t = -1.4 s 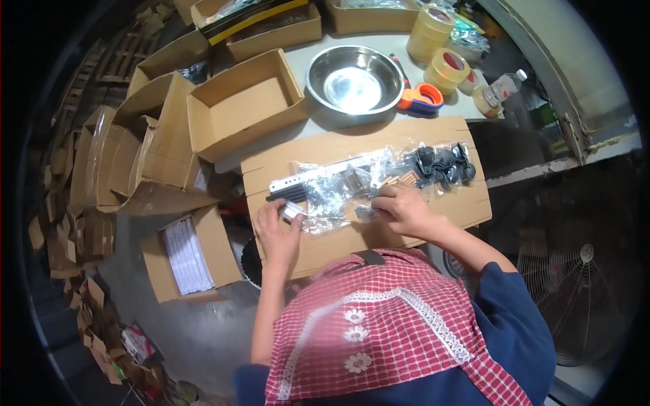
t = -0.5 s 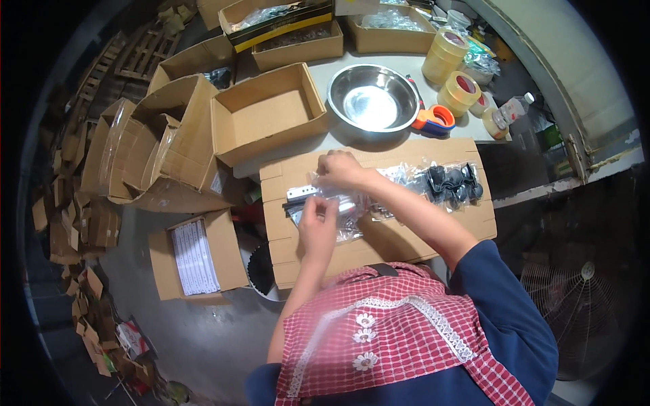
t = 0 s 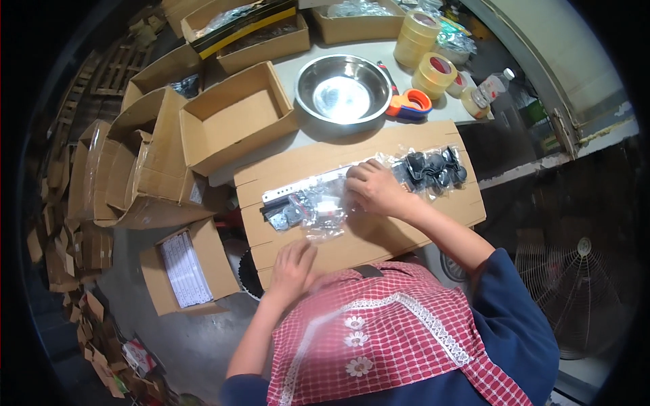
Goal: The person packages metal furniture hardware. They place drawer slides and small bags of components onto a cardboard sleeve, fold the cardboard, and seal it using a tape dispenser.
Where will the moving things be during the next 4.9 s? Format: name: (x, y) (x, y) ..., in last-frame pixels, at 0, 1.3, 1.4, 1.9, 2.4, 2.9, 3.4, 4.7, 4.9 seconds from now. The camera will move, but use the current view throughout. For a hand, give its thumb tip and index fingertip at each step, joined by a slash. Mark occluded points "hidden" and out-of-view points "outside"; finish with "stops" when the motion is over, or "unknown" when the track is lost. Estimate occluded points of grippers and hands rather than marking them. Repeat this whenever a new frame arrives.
long cardboard sleeve: (361, 211) (369, 210) (370, 205) (381, 205) (372, 206) (377, 207) (375, 209) (371, 209) (363, 222)
clear bag with wooden dowels: (374, 195) (389, 221) (389, 221) hidden hidden hidden hidden hidden hidden
left hand: (320, 271)/(314, 248) (307, 181)/(301, 164) (311, 186)/(304, 165) (334, 232)/(335, 200) (336, 256)/(335, 211) (339, 252)/(342, 215) (349, 244)/(341, 193) (408, 227)/(408, 192) (406, 229)/(404, 194)
right hand: (350, 193)/(347, 182) (396, 254)/(404, 245) (397, 255)/(408, 246) (394, 221)/(403, 212) (394, 224)/(395, 206) (412, 228)/(400, 197) (402, 219)/(396, 175) (411, 122)/(408, 104) (427, 115)/(428, 95)

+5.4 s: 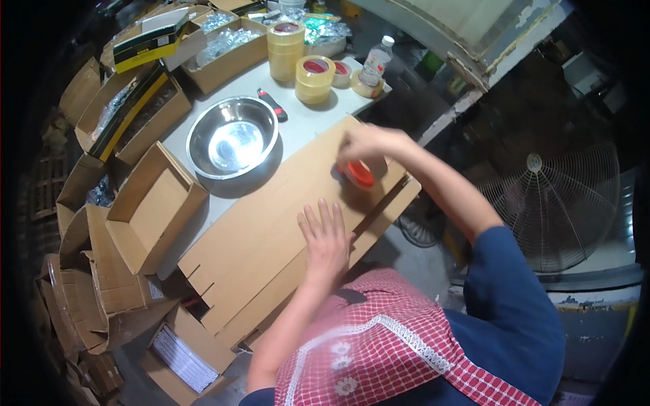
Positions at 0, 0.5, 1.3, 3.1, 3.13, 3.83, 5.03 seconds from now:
long cardboard sleeve: (310, 256) (318, 240) (303, 245) (302, 239) (302, 238) (307, 240) (310, 236)
orange and blue tape dispenser: (355, 173) (398, 210) (389, 241) (312, 304) (314, 307) (335, 287) (308, 162)
left hand: (352, 236)/(335, 206) (349, 235)/(330, 205) (334, 256)/(301, 224) (277, 284)/(247, 250) (276, 285)/(245, 251) (284, 296)/(244, 259) (307, 275)/(283, 265)
right hand: (342, 162)/(348, 156) (402, 224)/(395, 202) (393, 244)/(380, 221) (289, 304)/(297, 294) (291, 308)/(297, 297) (320, 284)/(312, 276) (334, 248)/(306, 229)

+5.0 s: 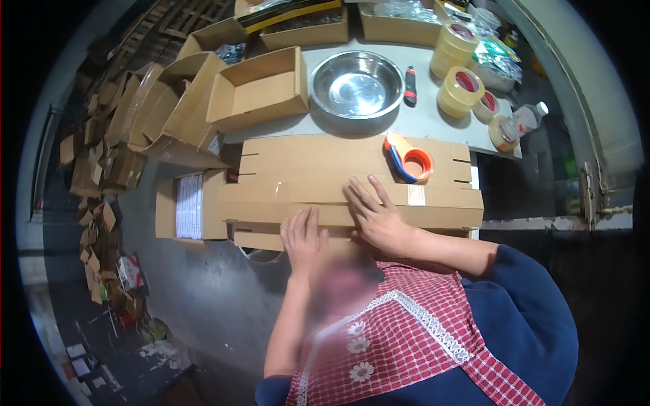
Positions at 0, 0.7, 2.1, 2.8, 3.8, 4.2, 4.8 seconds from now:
long cardboard sleeve: (350, 205) (292, 211) (263, 221) (272, 212) (276, 217) (264, 222) (295, 205)
left hand: (322, 230)/(311, 205) (243, 233)/(231, 227) (248, 211)/(252, 214) (252, 206)/(250, 210) (247, 206)/(246, 212) (225, 211)/(226, 214) (224, 208)/(224, 216)
right hand: (359, 232)/(352, 197) (329, 222)/(319, 184) (251, 221)/(235, 200) (251, 191)/(240, 188) (259, 223)/(253, 212) (236, 228)/(224, 203) (406, 176)/(421, 170)

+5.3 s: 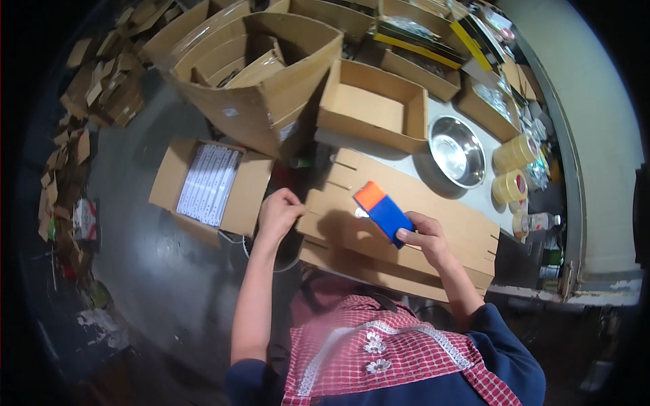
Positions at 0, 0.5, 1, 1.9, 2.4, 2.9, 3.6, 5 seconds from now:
long cardboard sleeve: (381, 242) (340, 237) (361, 236) (367, 238) (377, 237) (418, 251) (430, 259) (470, 290)
orange and blue tape dispenser: (384, 213) (289, 200) (350, 213) (349, 214) (350, 216) (463, 247) (490, 272) (455, 275)
left hand: (300, 209)/(294, 207) (273, 184)/(300, 199) (286, 199)/(288, 220) (292, 218)/(293, 227) (313, 218)/(309, 210) (305, 237)/(326, 191) (291, 233)/(314, 187) (475, 261)/(471, 262)
right hand: (399, 233)/(396, 229) (335, 207)/(330, 207) (381, 217)/(387, 224) (372, 219)/(380, 219) (367, 220)/(375, 216) (459, 248)/(470, 256) (487, 274)/(496, 274) (468, 279)/(465, 277)

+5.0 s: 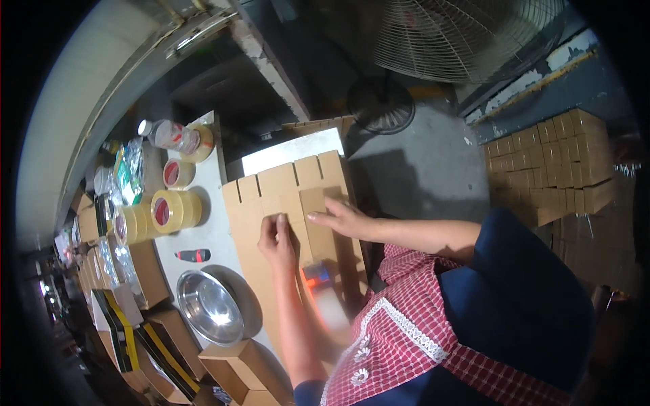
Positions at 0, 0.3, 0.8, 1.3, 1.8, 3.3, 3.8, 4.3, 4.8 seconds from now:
long cardboard sleeve: (325, 259) (318, 241) (350, 241) (355, 238) (350, 239) (352, 316) (344, 266) (346, 295) (335, 281)
orange and blue tape dispenser: (323, 294) (323, 294) (323, 294) (323, 294) (323, 294) (323, 294) (356, 341) (343, 252) (367, 150)
left hand: (281, 217)/(285, 218) (277, 217)/(272, 212) (310, 205)/(309, 202) (328, 209)/(327, 213) (323, 207)/(315, 206) (331, 239)/(332, 242) (338, 236)/(342, 242) (343, 234)/(347, 226) (333, 249)/(334, 248)
right hand: (309, 219)/(306, 204) (300, 219)/(299, 204) (299, 222)/(310, 218) (340, 220)/(346, 220) (336, 218)/(342, 214) (343, 289)/(340, 269) (368, 330)/(361, 324) (357, 260)/(358, 229) (381, 144)/(377, 130)

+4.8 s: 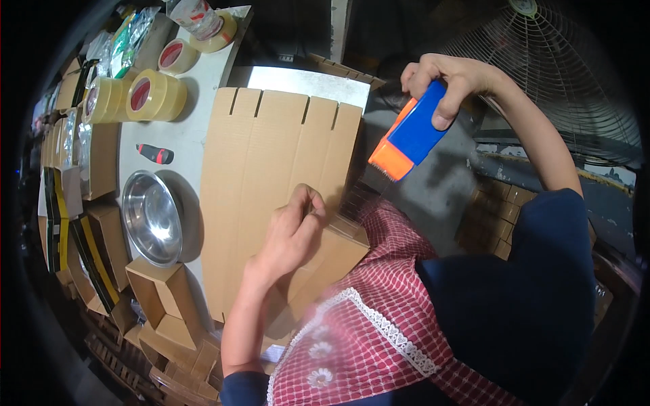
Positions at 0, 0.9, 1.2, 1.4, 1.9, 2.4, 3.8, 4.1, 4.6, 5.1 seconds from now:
long cardboard sleeve: (323, 266) (321, 279) (278, 306) (274, 310) (285, 305) (351, 299) (509, 272) (507, 264) (503, 274) hidden
orange and blue tape dispenser: (409, 132) (284, 130) stops
left hand: (316, 213)/(317, 211) (323, 229)/(318, 214) (320, 218)/(300, 190) (296, 235)/(277, 211) (239, 336)/(242, 324) (267, 296)/(264, 280) (472, 267)/(470, 259) (475, 255)/(473, 251) (483, 266)/(482, 259) (363, 301)/(361, 296)
right hand: (429, 136)/(427, 118) (308, 156)/(302, 140) (341, 205)/(332, 186) (343, 233)/(335, 209) (363, 213)/(354, 202) (396, 282)/(374, 251) (522, 281)/(521, 279) (518, 267)/(513, 263) (473, 282)/(469, 283) (437, 260)/(431, 251)

